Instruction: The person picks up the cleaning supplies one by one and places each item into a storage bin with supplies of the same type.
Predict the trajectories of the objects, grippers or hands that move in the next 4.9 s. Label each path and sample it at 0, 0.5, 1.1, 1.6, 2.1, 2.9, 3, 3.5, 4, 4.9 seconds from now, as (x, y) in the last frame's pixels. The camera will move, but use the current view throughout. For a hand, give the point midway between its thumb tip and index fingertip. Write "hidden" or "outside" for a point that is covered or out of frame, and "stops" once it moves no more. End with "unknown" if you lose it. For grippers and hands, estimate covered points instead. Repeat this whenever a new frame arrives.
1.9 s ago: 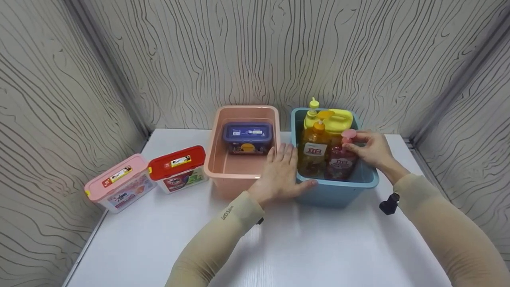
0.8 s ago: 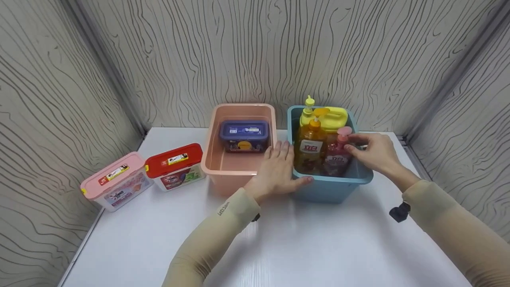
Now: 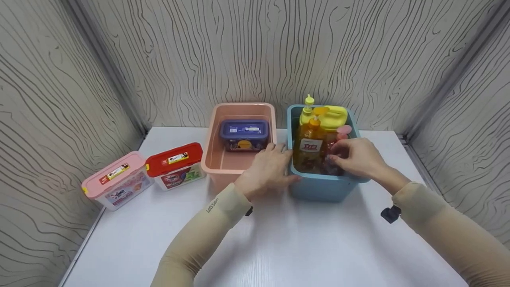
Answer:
left hand: (302, 172) (288, 168) (271, 164) (256, 156) (236, 151) (197, 154) (193, 157) (182, 168) (181, 172) (184, 175)
right hand: (336, 162) (325, 163) (310, 164) (295, 163) (285, 159) (277, 160) (276, 161) (273, 161) stops

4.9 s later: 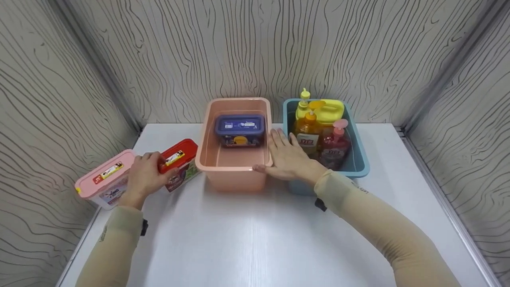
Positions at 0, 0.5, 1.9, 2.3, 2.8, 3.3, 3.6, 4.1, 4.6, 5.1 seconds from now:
red-lidded laundry pod box: (176, 164) (178, 165) (178, 166) (174, 164) (167, 155) (165, 141) (166, 135) (176, 129) (195, 125) (212, 124)
left hand: (179, 172) (184, 172) (188, 170) (182, 168) (175, 158) (171, 143) (172, 138) (185, 131) (203, 126) (219, 126)

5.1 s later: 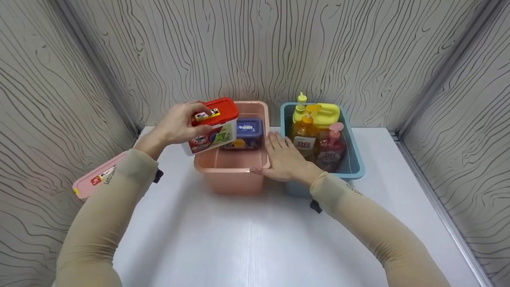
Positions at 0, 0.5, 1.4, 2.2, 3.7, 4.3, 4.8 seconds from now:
red-lidded laundry pod box: (211, 125) (226, 125) (234, 133) (234, 138) (239, 146) (238, 149) (235, 148)
left hand: (218, 128) (233, 128) (241, 136) (242, 142) (248, 149) (243, 152) (246, 142)

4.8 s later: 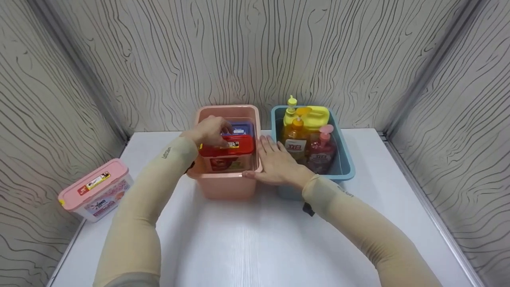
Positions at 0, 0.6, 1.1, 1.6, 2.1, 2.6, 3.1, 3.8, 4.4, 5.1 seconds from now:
pink-lidded laundry pod box: (98, 191) (98, 191) (98, 191) (98, 191) (98, 191) (98, 191) (98, 191) (100, 190) (102, 190) (117, 185)
left hand: (238, 146) (232, 143) (211, 144) (189, 148) (173, 157) (152, 166) (138, 175) (125, 183) (125, 182) (141, 178)

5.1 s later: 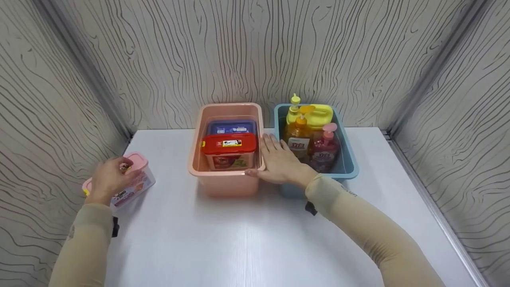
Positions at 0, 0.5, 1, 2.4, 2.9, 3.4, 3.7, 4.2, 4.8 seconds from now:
pink-lidded laundry pod box: (120, 182) (128, 178) (132, 177) (135, 176) (137, 168) (140, 162) (142, 156) (151, 146) (173, 139)
left hand: (144, 175) (151, 172) (144, 175) (143, 177) (146, 167) (148, 160) (150, 155) (160, 144) (183, 137)

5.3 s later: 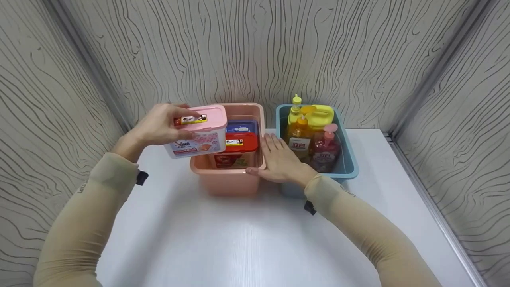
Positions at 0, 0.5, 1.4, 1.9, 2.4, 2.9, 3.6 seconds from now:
pink-lidded laundry pod box: (196, 131) (214, 134) (230, 145) (231, 150) (232, 154) (233, 157) (233, 161)
left hand: (204, 133) (221, 136) (239, 148) (238, 155) (238, 162) (241, 164) (242, 156)

